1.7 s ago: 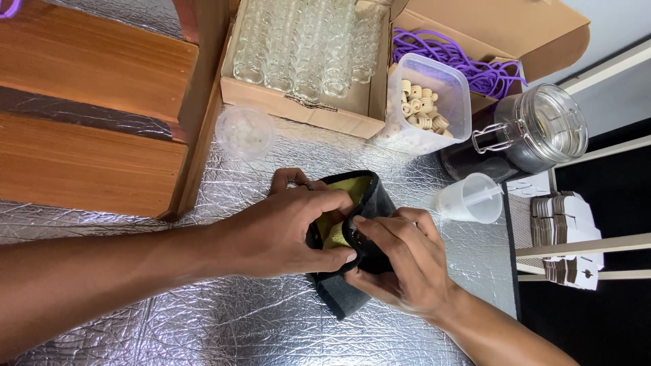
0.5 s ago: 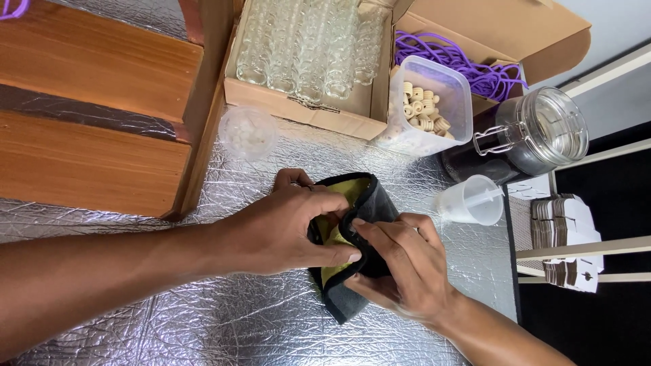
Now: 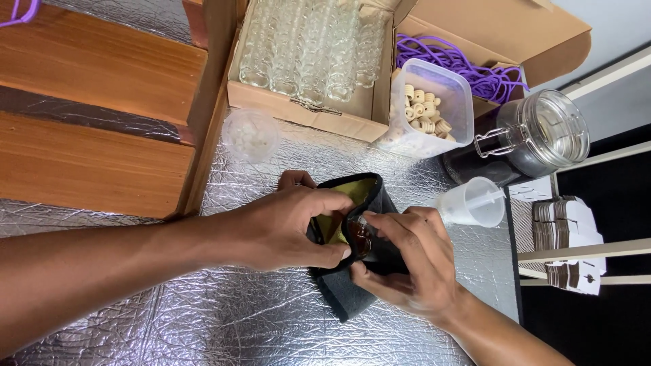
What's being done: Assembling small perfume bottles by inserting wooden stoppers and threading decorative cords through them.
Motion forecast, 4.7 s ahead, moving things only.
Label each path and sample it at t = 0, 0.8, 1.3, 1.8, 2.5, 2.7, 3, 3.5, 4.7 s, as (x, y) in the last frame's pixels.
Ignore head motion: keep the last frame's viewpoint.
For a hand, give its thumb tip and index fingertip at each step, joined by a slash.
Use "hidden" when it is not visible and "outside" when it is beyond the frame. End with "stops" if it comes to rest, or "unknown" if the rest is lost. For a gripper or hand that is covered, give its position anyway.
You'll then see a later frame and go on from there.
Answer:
left hand: (348, 254)/(351, 240) (361, 247)/(332, 248) (349, 237)/(356, 211) (359, 264)/(347, 246) (349, 266)/(353, 221) (356, 263)/(341, 244) (359, 234)/(349, 236) (362, 274)/(344, 248) (361, 263)/(346, 253)
right hand: (349, 257)/(374, 221) (344, 270)/(370, 227) (353, 262)/(374, 223) (345, 280)/(367, 232) (355, 261)/(373, 227) (346, 275)/(366, 227) (354, 256)/(373, 217) (345, 286)/(367, 234) (341, 260)/(374, 219)

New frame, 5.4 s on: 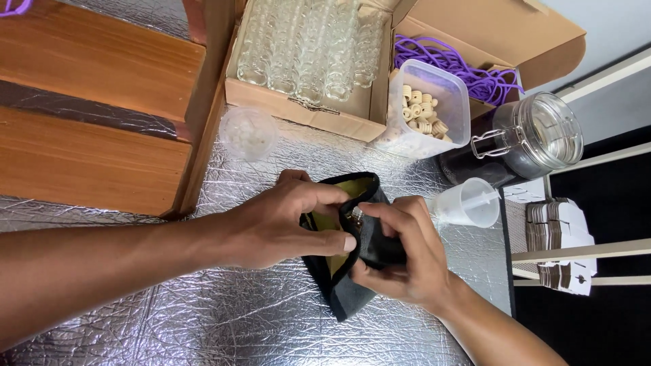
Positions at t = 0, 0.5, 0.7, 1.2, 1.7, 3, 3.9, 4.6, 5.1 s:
small glass bottle of amber perfume: (355, 221) (363, 228) (361, 224) hidden hidden (363, 228) stops
left hand: (353, 247)/(359, 241) (359, 245)/(364, 247) (359, 250)/(364, 243) (354, 242)/(354, 237) (356, 240)/(357, 243) (355, 259)/(353, 247) (355, 260)/(353, 229) (358, 245)/(349, 253) (356, 244)/(355, 247)
right hand: (353, 254)/(367, 210) (346, 255)/(373, 222) (346, 259)/(374, 217) (345, 254)/(371, 220) (341, 259)/(366, 222) (353, 270)/(381, 213) (355, 261)/(381, 213) (365, 243)/(384, 213) (354, 260)/(382, 214)

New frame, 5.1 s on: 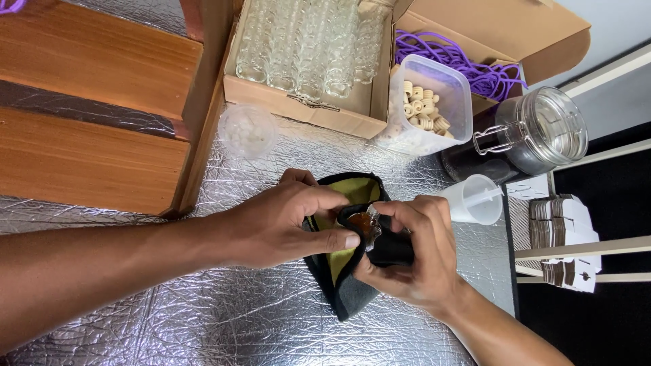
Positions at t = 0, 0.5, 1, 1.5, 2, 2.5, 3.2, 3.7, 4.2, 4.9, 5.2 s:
small glass bottle of amber perfume: (364, 226) (361, 220) (354, 225) (361, 226) (360, 226) (358, 225) (356, 225) (355, 234) (354, 244) (358, 235) (360, 232)
left hand: (357, 241)/(356, 244) (359, 241)/(358, 247) (357, 262)/(337, 244) (348, 234)/(351, 215) (360, 244)/(331, 241) (354, 244)/(357, 235) (354, 243)/(358, 232) (358, 229)/(354, 243) (347, 248)/(355, 237) (359, 245)/(359, 233) (354, 232)/(361, 234)
right hand: (355, 257)/(383, 210) (353, 275)/(374, 220) (344, 277)/(369, 218) (352, 264)/(372, 215) (340, 279)/(364, 222) (350, 251)/(376, 211) (350, 248)/(376, 210) (349, 260)/(373, 214) (346, 263)/(367, 221) (341, 252)/(360, 218) (339, 255)/(358, 217)

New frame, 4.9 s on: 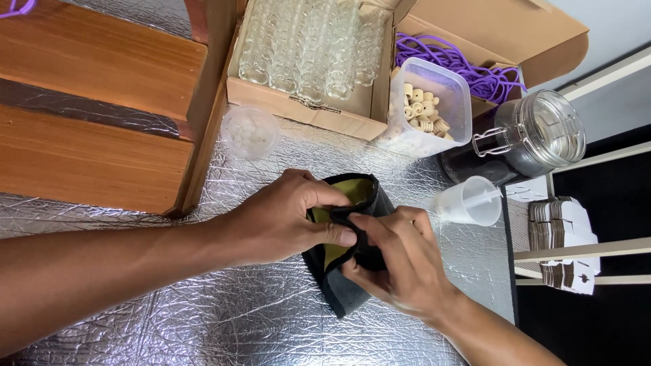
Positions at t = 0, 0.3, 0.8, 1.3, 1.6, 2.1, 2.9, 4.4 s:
small glass bottle of amber perfume: (359, 236) (361, 232) (364, 226) (356, 229) (355, 229) (353, 233) (353, 240) (381, 201)
left hand: (360, 245)/(359, 233) (355, 232)/(362, 234) (360, 250)/(358, 240) (358, 256)/(347, 237) (351, 253)/(350, 204) (359, 261)/(343, 250) (350, 260)/(356, 227) (341, 222)/(362, 206)
right hand: (341, 252)/(361, 219) (339, 255)/(358, 218) (355, 253)/(380, 210) (344, 250)/(367, 216) (345, 269)/(373, 215) (335, 266)/(363, 221) (369, 246)/(363, 224) (411, 204)/(409, 194)

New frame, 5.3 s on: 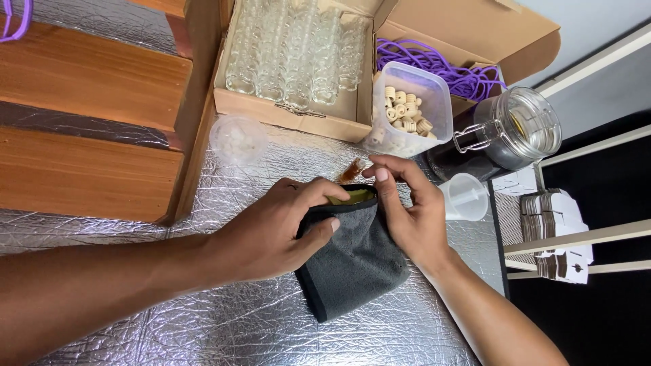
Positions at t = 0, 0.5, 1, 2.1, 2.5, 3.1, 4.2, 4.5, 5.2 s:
dark gray and yellow cloth: (348, 254) (346, 249) (337, 253) (251, 288) (112, 298) (114, 317) stops
small glass bottle of amber perfume: (353, 171) (350, 173) (350, 173) (350, 173) (350, 173) (351, 177) (333, 204) (342, 211) (345, 225)
left hand: (338, 223)/(345, 201) (352, 280)/(357, 272) (310, 290)/(284, 299) (272, 326)/(233, 347) (191, 331)/(171, 351) (330, 243)/(345, 180) (323, 205)/(331, 193) (331, 207)/(341, 198) (333, 229)/(343, 213)
right hand: (380, 175)/(371, 158) (368, 196)/(368, 201) (365, 201)/(368, 194) (373, 193)/(370, 192) (371, 186)/(358, 168) (367, 194)/(355, 171) (339, 227)/(346, 179) (350, 233)/(362, 190) (350, 251)/(364, 202)

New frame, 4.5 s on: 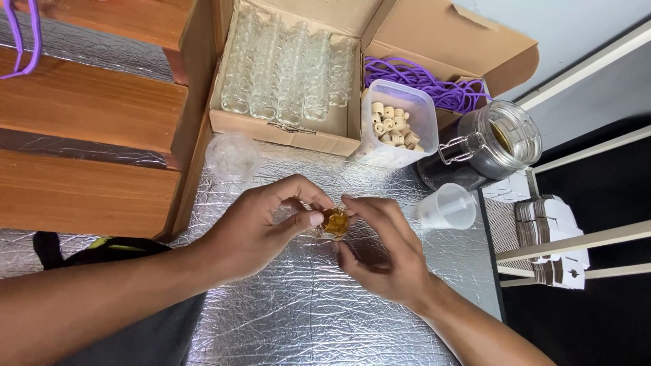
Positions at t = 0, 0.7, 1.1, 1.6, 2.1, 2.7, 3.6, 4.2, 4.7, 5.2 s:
small glass bottle of amber perfume: (334, 223) (337, 237) (332, 235) (327, 221) (317, 192) (328, 207) (332, 284) (325, 305) (304, 343) (334, 279)
left hand: (320, 220)/(330, 211) (322, 241)/(332, 225) (326, 233)/(340, 209) (322, 209)/(344, 186) (309, 188)/(328, 159) (322, 205)/(343, 178) (330, 269)/(351, 262) (328, 287)/(353, 285) (307, 329)/(338, 329) (334, 266)/(356, 262)
right hand: (340, 244)/(349, 202) (340, 262)/(351, 214) (333, 255)/(344, 207) (372, 198)/(362, 178) (358, 198)/(354, 186) (357, 201)/(353, 189) (357, 195)/(349, 186) (354, 194)/(346, 187) stops

